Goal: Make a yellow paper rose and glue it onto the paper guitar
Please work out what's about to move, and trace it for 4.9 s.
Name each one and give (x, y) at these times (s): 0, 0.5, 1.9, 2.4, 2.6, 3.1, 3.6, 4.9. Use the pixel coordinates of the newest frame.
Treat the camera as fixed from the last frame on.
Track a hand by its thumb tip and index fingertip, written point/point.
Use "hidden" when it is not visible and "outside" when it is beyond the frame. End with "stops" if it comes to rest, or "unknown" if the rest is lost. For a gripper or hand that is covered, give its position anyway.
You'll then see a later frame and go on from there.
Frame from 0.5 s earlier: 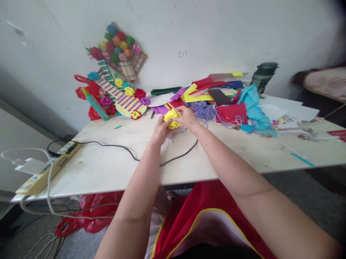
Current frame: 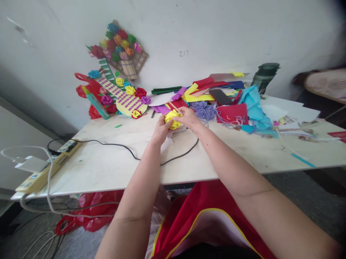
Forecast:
yellow paper rose: (173, 119) (175, 121) (173, 122) (173, 121) (173, 122) (174, 121) (174, 121) (163, 116)
left hand: (175, 120)/(171, 114) (177, 123)/(172, 114) (173, 123)/(172, 116) (169, 121)/(168, 112) (168, 119)/(169, 115) (174, 126)/(169, 107) (167, 119)/(166, 111) (164, 119)/(160, 115)

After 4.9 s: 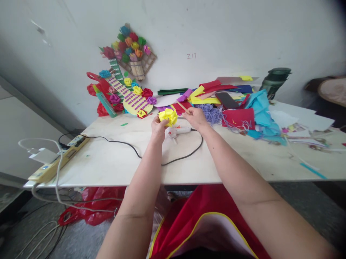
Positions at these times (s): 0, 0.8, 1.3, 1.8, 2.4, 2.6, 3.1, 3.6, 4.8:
yellow paper rose: (168, 117) (169, 117) (170, 119) (170, 118) (173, 121) (175, 121) (176, 123) (178, 124) (175, 129)
thin wooden stick: hidden (182, 114) (186, 110) (186, 113) (184, 115) (185, 115) (187, 116) (188, 117) (192, 122)
left hand: (169, 120)/(165, 116) (170, 121)/(163, 113) (171, 122)/(164, 114) (170, 121)/(161, 114) (174, 124)/(166, 115) (175, 125)/(167, 114) (179, 126)/(170, 112) (179, 127)/(173, 112) (170, 121)/(170, 122)

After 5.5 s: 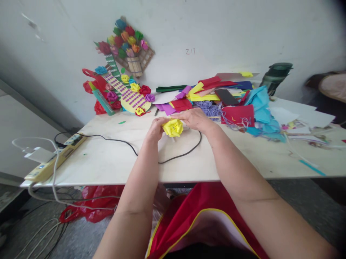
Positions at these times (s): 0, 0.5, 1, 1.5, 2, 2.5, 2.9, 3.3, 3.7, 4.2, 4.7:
yellow paper rose: (173, 128) (172, 128) (174, 129) (176, 130) (177, 128) (176, 128) (176, 127) (176, 126) (176, 125) (174, 123) (163, 116)
thin wooden stick: (190, 118) (190, 118) (191, 118) (192, 119) (192, 118) (192, 119) (192, 118) (192, 118) (191, 117) (191, 114) (177, 104)
white hot glue gun: (172, 138) (172, 138) (172, 138) (172, 138) (172, 138) (172, 138) (172, 138) (172, 138) (172, 138) (172, 138) (172, 130)
left hand: (169, 120)/(169, 121) (169, 120)/(169, 121) (171, 121)/(171, 122) (173, 123)/(173, 123) (172, 120)/(172, 122) (175, 119)/(173, 124) (174, 119)/(172, 123) (173, 119)/(172, 122) (172, 118)/(171, 122) (170, 114)/(169, 121) (157, 110)/(158, 117)

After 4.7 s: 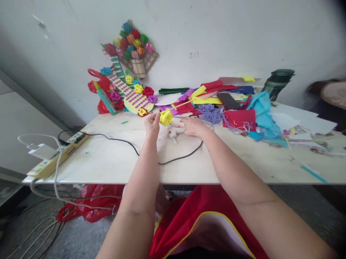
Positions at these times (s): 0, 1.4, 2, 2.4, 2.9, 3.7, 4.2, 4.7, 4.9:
yellow paper rose: (166, 117) (172, 123) (173, 124) (172, 124) (172, 124) (157, 115) (163, 117) (166, 120) (168, 122)
thin wooden stick: (180, 106) (187, 112) (187, 113) (188, 112) (188, 112) (167, 99) (177, 102) (179, 111) (183, 114)
white hot glue gun: (174, 131) (191, 110) (190, 111) (189, 112) (191, 110) (178, 125) (173, 130) (173, 133) (173, 133)
left hand: (160, 112)/(161, 118) (168, 115)/(170, 119) (169, 115)/(170, 120) (169, 115)/(171, 120) (169, 115)/(170, 119) (149, 109)/(152, 116) (156, 111)/(158, 117) (160, 112)/(161, 118) (164, 113)/(164, 120)
right hand: (185, 129)/(180, 122) (189, 119)/(190, 115) (188, 120)/(189, 115) (187, 119)/(190, 115) (188, 118)/(191, 112) (185, 128)/(177, 120) (180, 133)/(174, 126) (178, 118)/(177, 115) (181, 115)/(179, 110)

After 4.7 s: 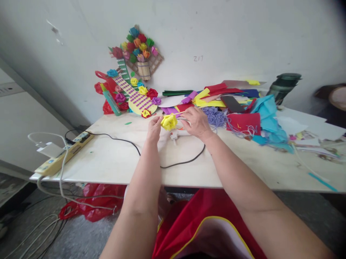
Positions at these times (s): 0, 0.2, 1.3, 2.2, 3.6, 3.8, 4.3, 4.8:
yellow paper rose: (169, 122) (171, 124) (177, 127) (175, 125) stops
thin wooden stick: (183, 113) (187, 116) (193, 123) (194, 122) (196, 120) stops
left hand: (164, 114)/(165, 120) (168, 116)/(167, 122) (173, 120)/(174, 117) (177, 127)/(174, 116) (174, 127)/(173, 118) stops
right hand: (182, 121)/(180, 118) (185, 118)/(183, 112) (184, 124)/(177, 120) (186, 122)/(177, 118) (189, 120)/(186, 120) stops

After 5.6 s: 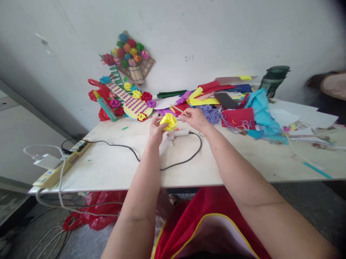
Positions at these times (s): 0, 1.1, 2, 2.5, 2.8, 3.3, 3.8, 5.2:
yellow paper rose: (169, 122) (170, 124) (170, 124) (173, 127) (174, 128) stops
thin wooden stick: (184, 114) (180, 116) (181, 117) (183, 118) (185, 119) (186, 120) stops
left hand: (168, 123)/(161, 119) (168, 125)/(163, 117) (169, 125)/(164, 116) (172, 127)/(170, 118) (173, 129)/(172, 119) (175, 130)/(172, 122) (174, 131)/(172, 123) (169, 123)/(171, 122)
right hand: (180, 116)/(182, 120) (179, 115)/(180, 120) (181, 118)/(178, 116) (182, 121)/(175, 116) stops

